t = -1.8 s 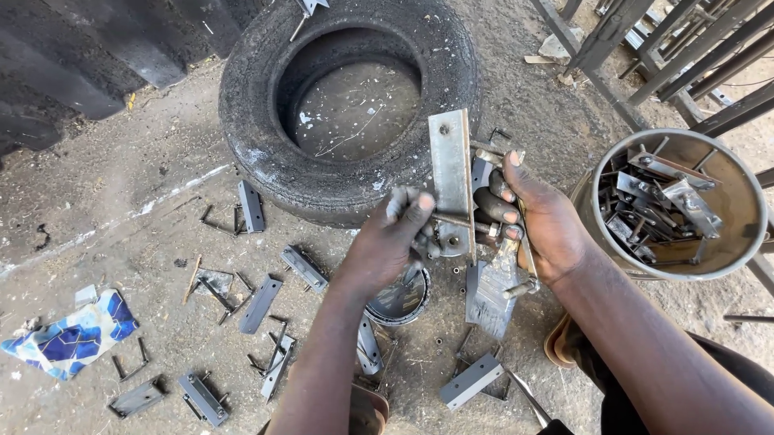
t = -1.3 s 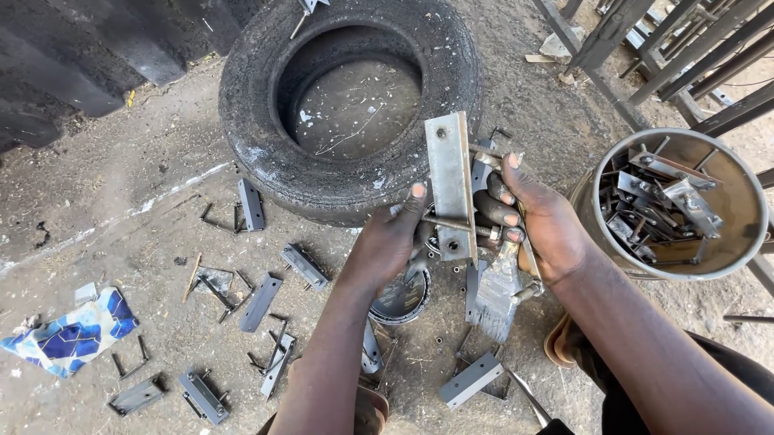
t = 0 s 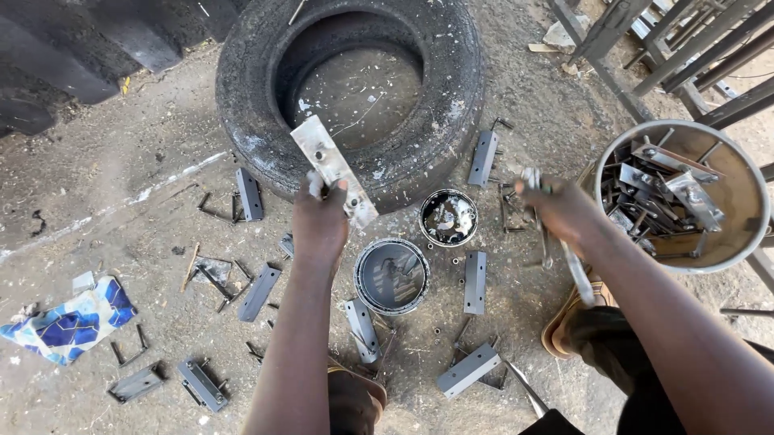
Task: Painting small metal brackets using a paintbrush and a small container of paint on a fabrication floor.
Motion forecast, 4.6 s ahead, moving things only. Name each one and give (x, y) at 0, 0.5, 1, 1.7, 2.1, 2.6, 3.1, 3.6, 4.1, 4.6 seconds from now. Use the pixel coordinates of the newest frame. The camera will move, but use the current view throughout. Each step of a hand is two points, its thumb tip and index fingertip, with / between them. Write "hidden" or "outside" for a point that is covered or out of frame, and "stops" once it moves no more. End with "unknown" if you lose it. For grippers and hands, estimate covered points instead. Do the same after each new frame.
metal angle bracket: (334, 170) (355, 167) (364, 142) (288, 175) (275, 188) (255, 174) (264, 173) (273, 166) (303, 172) (316, 161)
paintbrush with green-tipped yellow handle: (565, 248) (574, 276) (578, 223) (449, 199) (416, 252) (392, 260) (390, 270) (392, 267) (409, 264) (413, 261)
U-shaped bolt clamp: (542, 236) (516, 274) stops
left hand: (343, 186)/(324, 178) (366, 184)/(363, 163) (382, 183)/(384, 175) (304, 222)/(301, 215) (283, 233)/(288, 223) (264, 224)/(271, 214) (271, 220)/(273, 209) (276, 213)/(280, 200) (294, 215)/(300, 203) (307, 209)/(307, 204)
right hand: (513, 190)/(527, 196) (543, 236)/(546, 245) (553, 161)/(552, 183) (449, 175)/(451, 179) (418, 254)/(437, 259) (384, 265)/(402, 271) (383, 272)/(399, 282) (393, 270)/(405, 285) (406, 256)/(417, 257) (412, 262)/(421, 261)

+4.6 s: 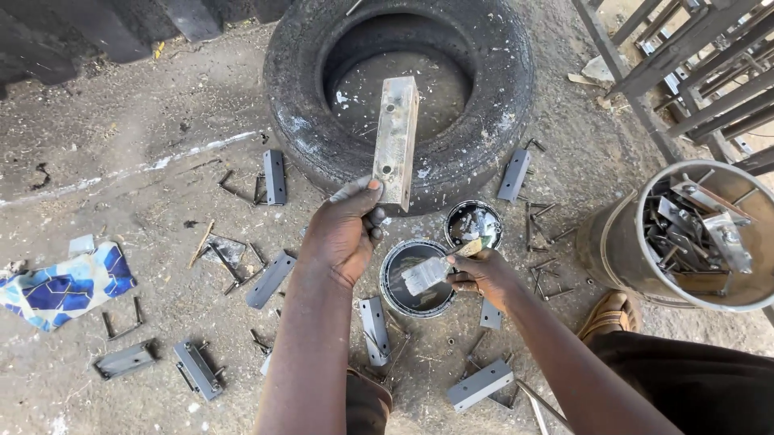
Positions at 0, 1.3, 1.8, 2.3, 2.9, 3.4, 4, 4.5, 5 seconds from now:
metal angle bracket: (395, 143) (456, 180) (468, 180) (438, 164) (429, 156) (425, 155) (446, 145) (452, 152) (465, 148)
paintbrush with green-tipped yellow handle: (447, 262) (579, 125) (616, 87) (527, 163) (523, 204) (502, 239) (529, 196) (551, 177) (540, 195)
left hand: (379, 189)/(376, 185) (418, 200)/(418, 210) (427, 205)/(426, 213) (407, 194)/(407, 200) (399, 192)/(397, 194) (401, 180)/(401, 184) (414, 185)/(411, 193) (419, 190)/(416, 182) (424, 189)/(425, 187)
right hand: (450, 262)/(452, 264) (586, 128)/(578, 110) (596, 90)/(600, 94) (523, 178)/(518, 162) (518, 235)/(506, 220) (491, 248)/(472, 235) (532, 209)/(516, 195) (550, 192)/(542, 169) (537, 212)/(525, 194)

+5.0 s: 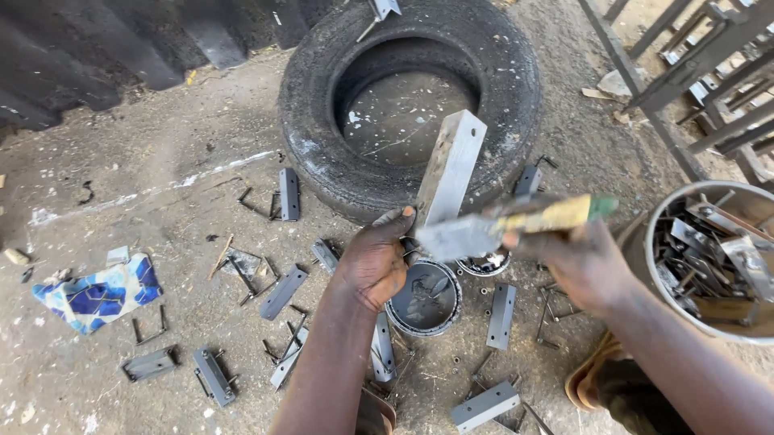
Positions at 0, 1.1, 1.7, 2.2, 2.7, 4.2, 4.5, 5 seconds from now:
metal angle bracket: (451, 174) (460, 210) (450, 193) (473, 203) (471, 194) (470, 190) (476, 185) (470, 190)
paintbrush with green-tipped yellow handle: (514, 225) (610, 146) (577, 159) (523, 196) (550, 171) (530, 193) (520, 206) (525, 207)
left hand: (411, 213)/(413, 211) (435, 232)/(432, 232) (426, 234)/(420, 233) (446, 242)/(442, 236) (442, 244)/(439, 230) (445, 241)/(438, 224) (450, 242)/(447, 220) (438, 237)/(434, 224)
right hand: (510, 242)/(500, 223) (587, 156)/(589, 137) (561, 164)/(558, 147) (535, 214)/(508, 176) (545, 184)/(539, 172) (522, 205)/(519, 188) (515, 224)/(515, 206) (521, 220)/(512, 203)

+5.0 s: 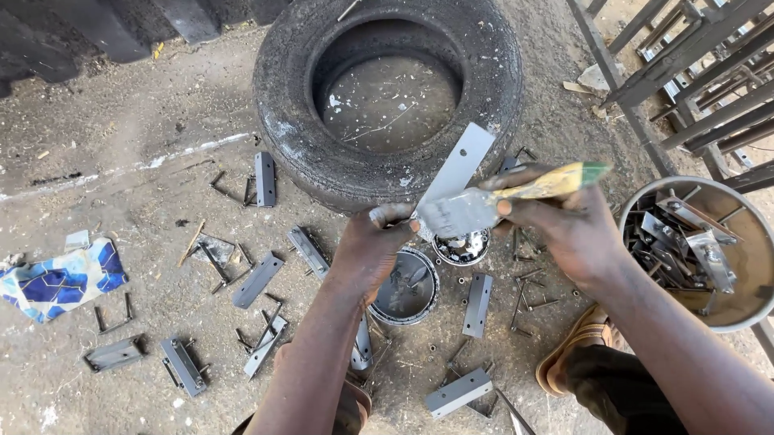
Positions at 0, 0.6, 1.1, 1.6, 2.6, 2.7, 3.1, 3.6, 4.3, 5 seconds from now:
metal angle bracket: (453, 179) (459, 192) (456, 194) (445, 182) (450, 179) (450, 177) (433, 168) (446, 169) (449, 189) (418, 220)
paintbrush with green-tipped yellow handle: (508, 197) (511, 189) (536, 168) (495, 226) (595, 122) (565, 147) (531, 186) (530, 195) (634, 131) (570, 162)
left hand: (419, 227)/(416, 213) (427, 237)/(427, 220) (413, 239)/(414, 224) (401, 235)/(403, 223) (400, 229)/(404, 212) (399, 224)/(402, 210) (388, 223)/(393, 207) (399, 223)/(404, 205) (407, 230)/(401, 211) (370, 231)/(373, 224)
right hand: (504, 211)/(495, 193) (505, 205)/(493, 182) (538, 188)/(526, 169) (495, 250)/(471, 223) (577, 125)/(581, 111) (553, 162)/(547, 141) (525, 200)/(516, 183) (518, 200)/(512, 181) (629, 106)/(633, 133) (552, 169)/(551, 171)

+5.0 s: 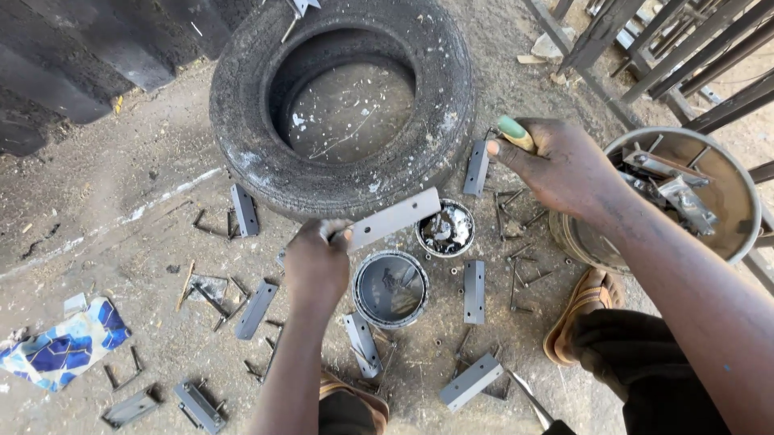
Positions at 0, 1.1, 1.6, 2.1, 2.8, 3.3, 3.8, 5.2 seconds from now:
metal angle bracket: (389, 220) (376, 202) (402, 254) (407, 249) (414, 218) (402, 213) (286, 182) (316, 171)
paintbrush with green-tipped yellow handle: (518, 138) (488, 149) (455, 199) (428, 227) (429, 241) (426, 251) (438, 238) (423, 273)
left hand: (344, 240)/(347, 233) (332, 236)/(335, 227) (374, 256)/(379, 252) (393, 258)/(391, 250) (392, 234)/(397, 263) (386, 244)/(394, 263) (262, 218)/(275, 243) (288, 209)/(305, 218)
right hand: (500, 148)/(503, 150) (474, 169)/(476, 154) (454, 215)/(447, 196) (410, 237)/(406, 232) (418, 240)/(425, 237) (409, 247)/(404, 247) (412, 233)/(428, 244) (424, 285)/(434, 299)

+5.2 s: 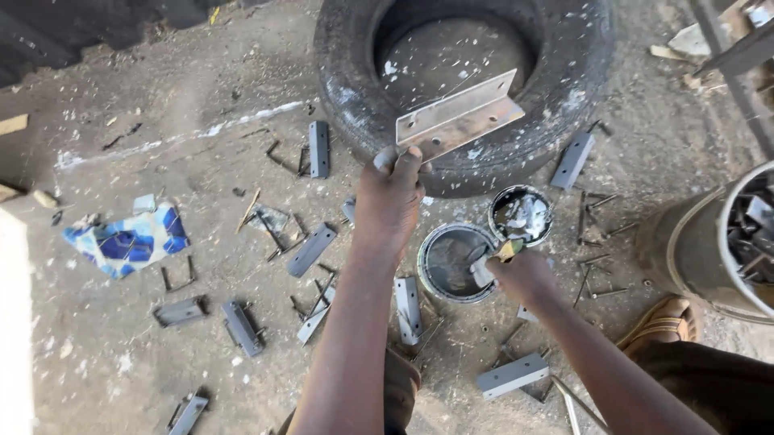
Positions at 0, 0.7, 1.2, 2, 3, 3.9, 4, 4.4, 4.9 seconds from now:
metal angle bracket: (460, 117) (467, 133) (528, 161) (532, 151) (518, 153) (504, 172) (512, 178) (521, 188) (517, 187)
paintbrush with green-tipped yellow handle: (499, 256) (608, 171) (588, 158) (692, 120) (649, 146) (651, 137) (619, 148) (596, 161) (570, 177)
left hand: (419, 152)/(429, 166) (434, 164)/(436, 186) (481, 186)/(487, 201) (486, 165)/(483, 186) (469, 176)/(476, 181) (456, 188)/(460, 198) (464, 194)/(470, 197) (468, 195)/(483, 204) (472, 196)/(481, 212)
right hand: (497, 269)/(505, 286) (615, 170)/(603, 168) (581, 152)/(574, 158) (685, 129)/(678, 120) (638, 136)/(630, 142) (635, 148)/(625, 128) (609, 164)/(603, 142) (567, 182)/(567, 166) (558, 194)/(553, 177)

